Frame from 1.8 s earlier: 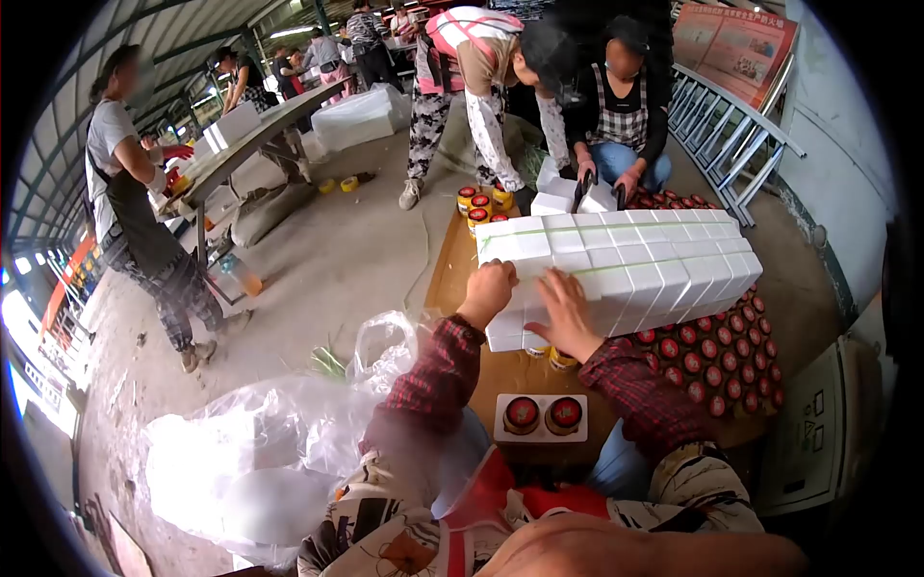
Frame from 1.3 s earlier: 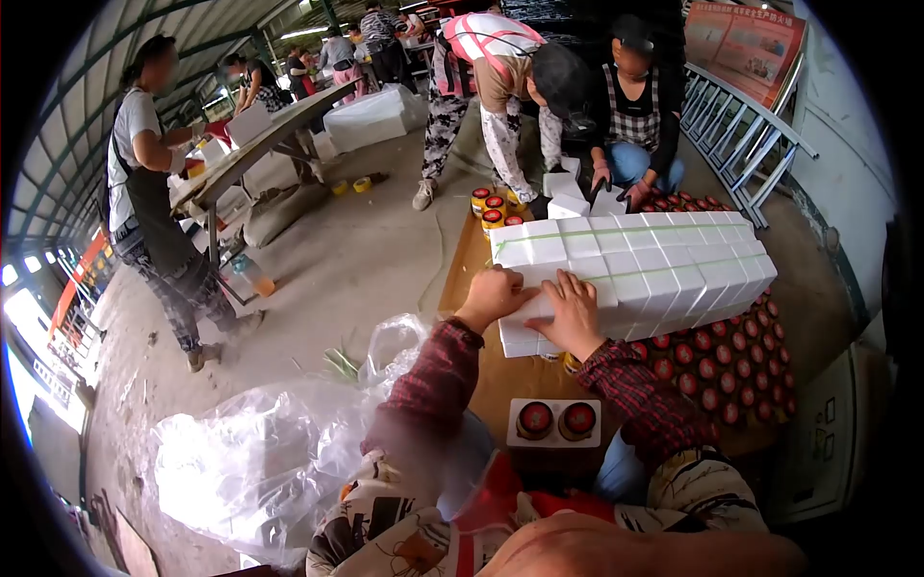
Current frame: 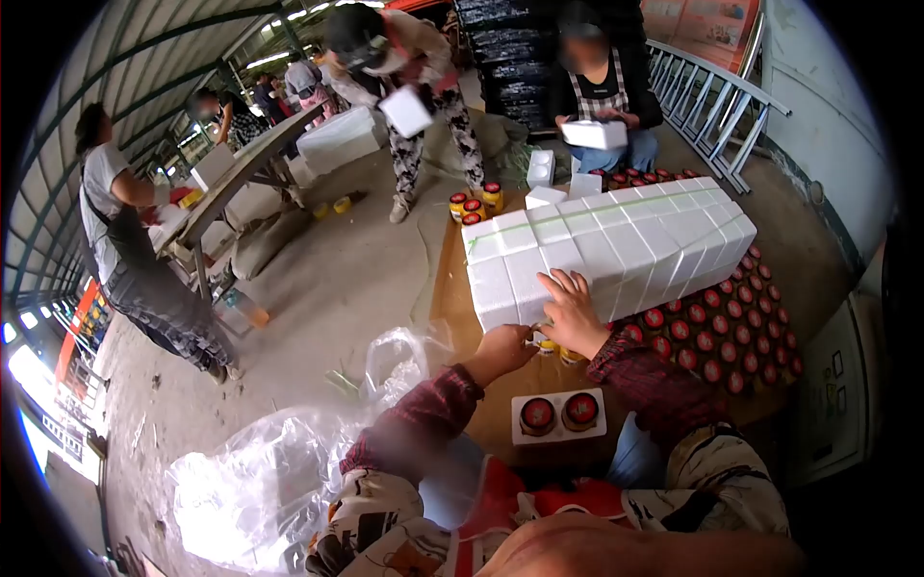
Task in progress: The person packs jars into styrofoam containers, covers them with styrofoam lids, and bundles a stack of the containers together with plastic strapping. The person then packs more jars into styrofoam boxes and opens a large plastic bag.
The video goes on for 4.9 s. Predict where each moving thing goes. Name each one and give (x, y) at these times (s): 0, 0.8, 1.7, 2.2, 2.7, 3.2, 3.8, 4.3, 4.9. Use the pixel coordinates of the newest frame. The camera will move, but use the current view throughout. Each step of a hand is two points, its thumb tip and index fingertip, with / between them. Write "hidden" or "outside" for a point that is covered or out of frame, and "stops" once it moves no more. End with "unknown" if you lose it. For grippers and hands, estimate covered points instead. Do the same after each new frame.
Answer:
bundle of styrofoam containers: (606, 252) (611, 252) (610, 253) (612, 244) (639, 247) (634, 277) (633, 254) (617, 221) (611, 227)
green plastic strapping: (592, 213) (666, 270) (648, 265) (639, 294) (634, 228) (639, 268) (634, 254) (641, 224) (627, 220)
left hand: (529, 348)/(525, 336) (495, 253)/(488, 230) (477, 235)/(473, 235) (462, 216)/(466, 213) (477, 172)/(491, 167) (496, 271)/(503, 255) (504, 265)/(497, 267) (535, 276)/(538, 267) (512, 260)/(490, 227)
right hand: (543, 327)/(555, 315) (533, 327)/(527, 290) (535, 332)/(525, 291) (545, 323)/(529, 302) (551, 330)/(549, 317) (566, 360)/(563, 334) (570, 320)/(563, 318) (589, 276)/(598, 271) (582, 286)/(580, 284)

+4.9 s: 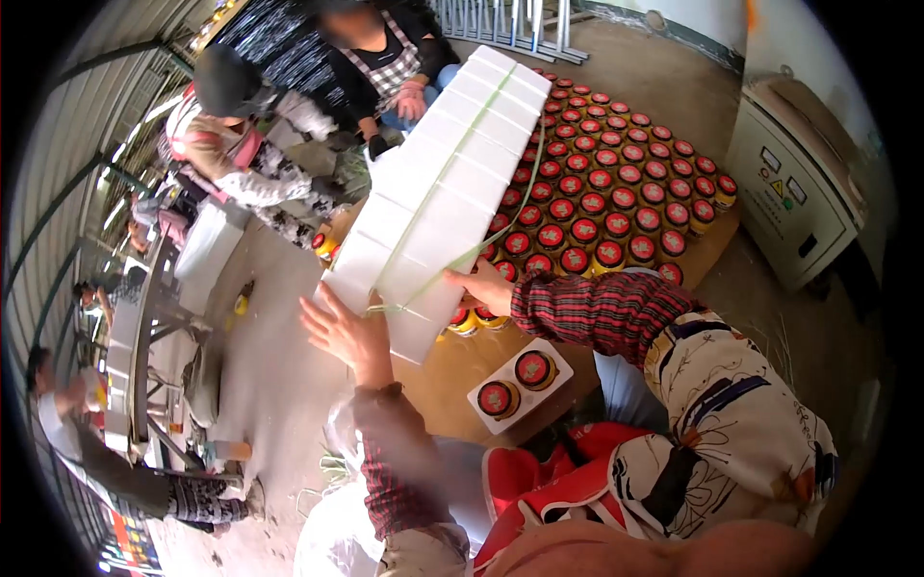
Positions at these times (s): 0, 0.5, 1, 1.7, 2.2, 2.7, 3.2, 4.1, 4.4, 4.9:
bundle of styrofoam containers: (437, 199) (423, 219) (428, 229) (411, 246) (421, 242) (424, 215) (426, 217) (403, 220) (409, 226) (436, 232)
green plastic strapping: (433, 195) (412, 218) (391, 221) (401, 245) (403, 258) (408, 238) (398, 244) (374, 213) (388, 213) (437, 300)
white styrofoam lid: hidden hidden hidden (457, 342) (460, 358) (437, 367) (431, 380) (431, 380) (431, 380) (445, 362)
left hand: (363, 299)/(323, 286) (348, 316)/(317, 289) (327, 324)/(325, 304) (366, 309)/(368, 293) (351, 327)/(320, 329) (329, 323)/(313, 317) (315, 326)/(313, 317) (321, 326)/(283, 312) (358, 335)/(321, 308) (451, 377)/(422, 348)
right hand: (445, 273)/(447, 267) (438, 279)/(443, 275) (454, 282)/(456, 274) (475, 299)/(469, 322) (466, 311)/(465, 340) (455, 320)/(462, 334) (454, 315)/(469, 327) (435, 275)/(429, 289) (447, 297)/(447, 301) (462, 294)/(465, 276)

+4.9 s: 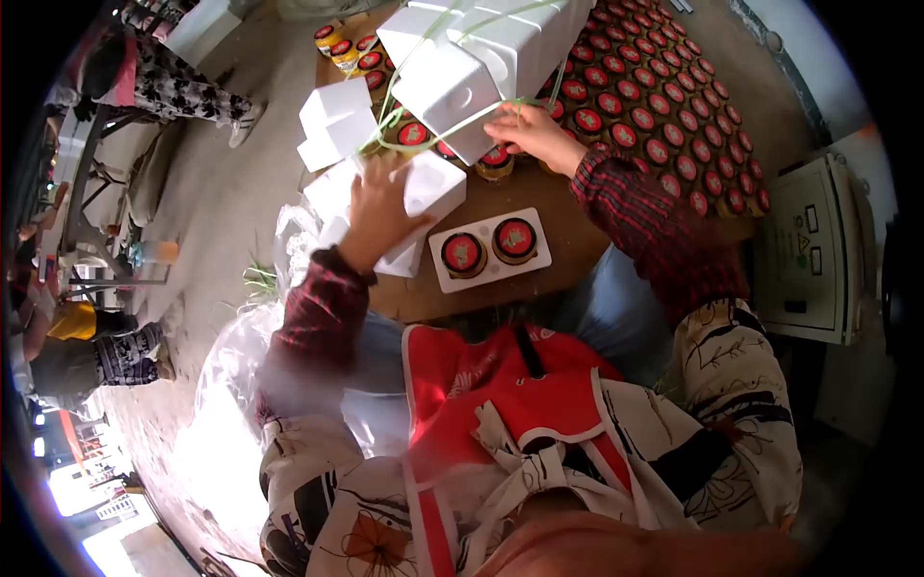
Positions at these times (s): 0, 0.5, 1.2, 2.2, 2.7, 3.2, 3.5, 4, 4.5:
bundle of styrofoam containers: (484, 50) (495, 27) stops
green plastic strapping: (448, 123) (474, 18) (487, 23) stops
white styrofoam lid: (426, 195) (429, 194) (479, 236) (487, 244) (489, 244) (490, 241) (473, 255) (468, 266) (366, 228)
white styrofoam lid: (378, 248) (378, 248) (378, 248) (378, 248) (367, 247) (362, 230) (360, 244) (347, 260) (297, 169)
left hand: (430, 215)/(409, 168) (381, 193)/(383, 181) (418, 196)/(430, 209) (424, 274)/(408, 300) (378, 253)/(366, 270) (381, 270)/(377, 244) (414, 285)/(413, 261) (409, 314)/(402, 297) (329, 202)/(331, 185)
right hand: (488, 125)/(494, 110) (477, 144)/(481, 112) (501, 197)/(510, 203) (522, 192)/(524, 209) (519, 222)/(519, 226) (520, 227)/(522, 235) (511, 240)/(510, 248) (502, 260)/(499, 265) (377, 235)/(390, 241)

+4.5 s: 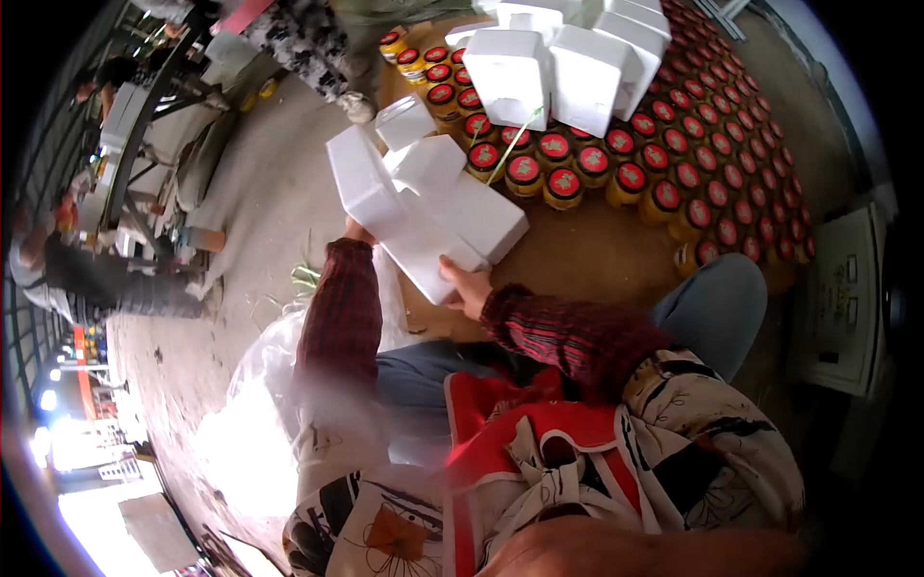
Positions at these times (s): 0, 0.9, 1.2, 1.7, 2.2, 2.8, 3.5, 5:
white styrofoam lid: (430, 248) (402, 236) stops
white styrofoam lid: (364, 180) (603, 239) (604, 266) stops
two-hole styrofoam container: (484, 216) (484, 216) (546, 171) (540, 179) (519, 101) (512, 117) (551, 28) (705, 132)
two-hole styrofoam container: (426, 163) (426, 163) (426, 163) (426, 163) (426, 163) (400, 155) outside (698, 61)
two-hole styrofoam container: hidden hidden (522, 218) (522, 218) (522, 218) (522, 218) (522, 218) (471, 207)
left hand: (390, 215)/(394, 199) (568, 256)/(553, 266) (519, 228)/(527, 209) (517, 236)/(508, 193) (519, 173)/(526, 155) (442, 148)/(433, 130) (488, 73)/(497, 44) (485, 222)/(488, 193)
right hand: (442, 257)/(452, 263) (623, 238)/(611, 205) (622, 241)/(608, 227) (579, 230)/(600, 192) (537, 182)/(565, 151) (557, 149)/(563, 140) (576, 125)/(570, 119) (558, 191)/(559, 205)

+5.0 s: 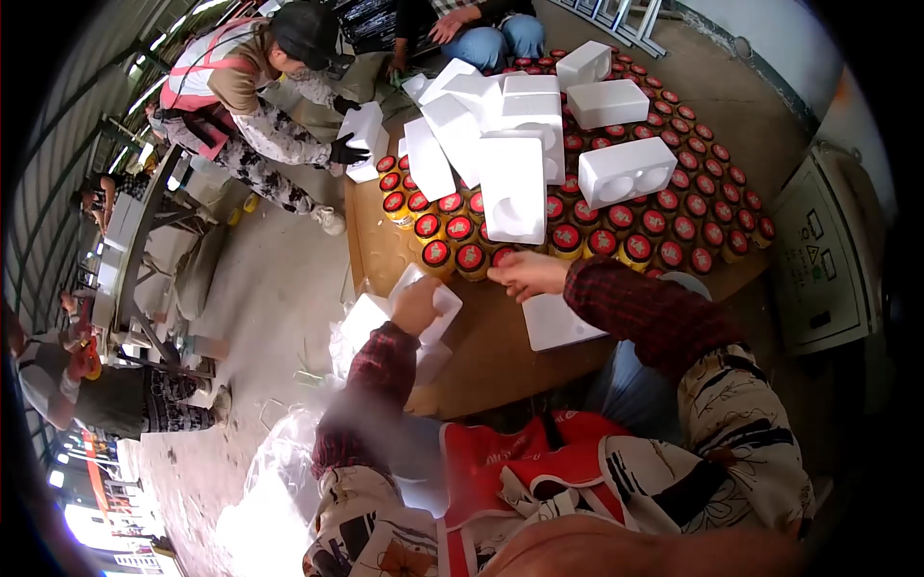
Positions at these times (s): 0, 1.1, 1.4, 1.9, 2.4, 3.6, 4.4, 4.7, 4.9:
styrofoam tray holding two jars: hidden (425, 367) (425, 362) (394, 350) (404, 315) hidden (402, 293) stops
white styrofoam lid: (368, 329) (383, 336) (387, 336) (367, 319) (381, 286) (385, 272) stops
two-hole styrofoam container: (429, 300) (426, 298) (429, 294) (431, 303) (466, 386) (480, 342) stops
yellow jar with red lid: (436, 258) (436, 258) (436, 258) (436, 258) (436, 258) (435, 254) (454, 354) stops
yellow jar with red lid: (507, 264) (507, 264) (507, 264) (507, 264) (507, 264) (507, 264) (505, 266) (502, 276) (491, 290)
left hand: (441, 311)/(438, 286) (393, 345)/(405, 347) (392, 347)/(410, 349) (359, 334)/(365, 337) (373, 301)/(385, 303) (440, 261)/(437, 231) (451, 368)/(455, 335) stops
right hand: (490, 272)/(500, 283) (459, 275)/(457, 286) (462, 264)/(454, 277) (472, 267)/(460, 279) (522, 386)/(496, 373) (528, 348)/(527, 349) (505, 282)/(498, 250) (510, 282)/(493, 261) (503, 299)/(479, 271)

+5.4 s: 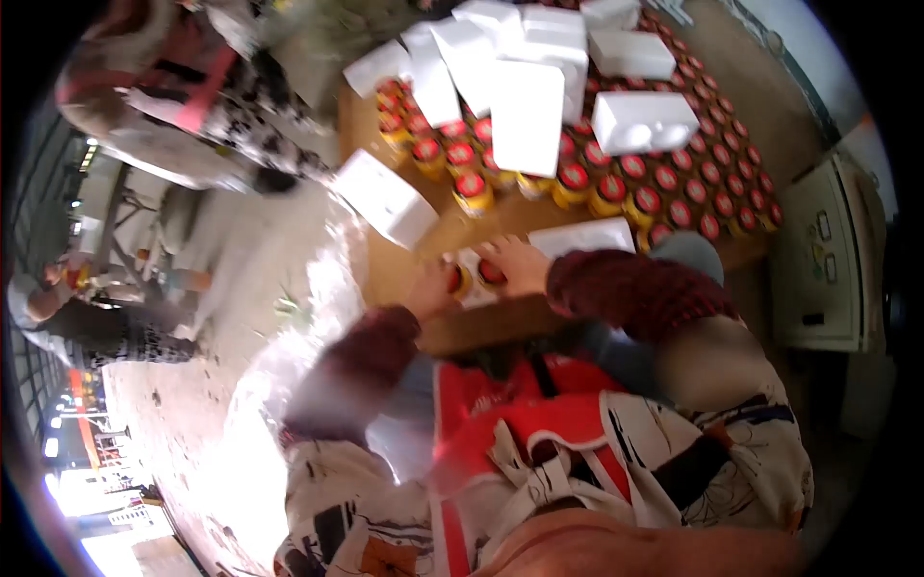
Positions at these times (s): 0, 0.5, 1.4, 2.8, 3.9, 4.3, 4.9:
white styrofoam lid: (582, 238) (582, 227) (468, 274) (377, 187) (387, 185) stops
two-hole styrofoam container: (476, 274) (476, 274) (475, 306) (396, 210) stops
two-hole styrofoam container: (527, 118) (527, 118) (527, 118) (527, 118) (500, 273) (496, 266) (490, 270)
yellow jar with red lid: hidden hidden hidden hidden (534, 176) (530, 175) (508, 259)
left hand: (458, 306)/(452, 255) (454, 299)/(456, 260) (427, 270)/(433, 279) (391, 210)/(360, 197) (472, 304)/(463, 259) (466, 313)/(465, 272) (469, 305)/(466, 277)
right hand: (502, 291)/(481, 252) (536, 272)/(528, 244) (505, 269)/(525, 273) (427, 209)/(422, 177) (513, 234)/(504, 234) (533, 188)/(523, 156) (519, 273)/(502, 241)

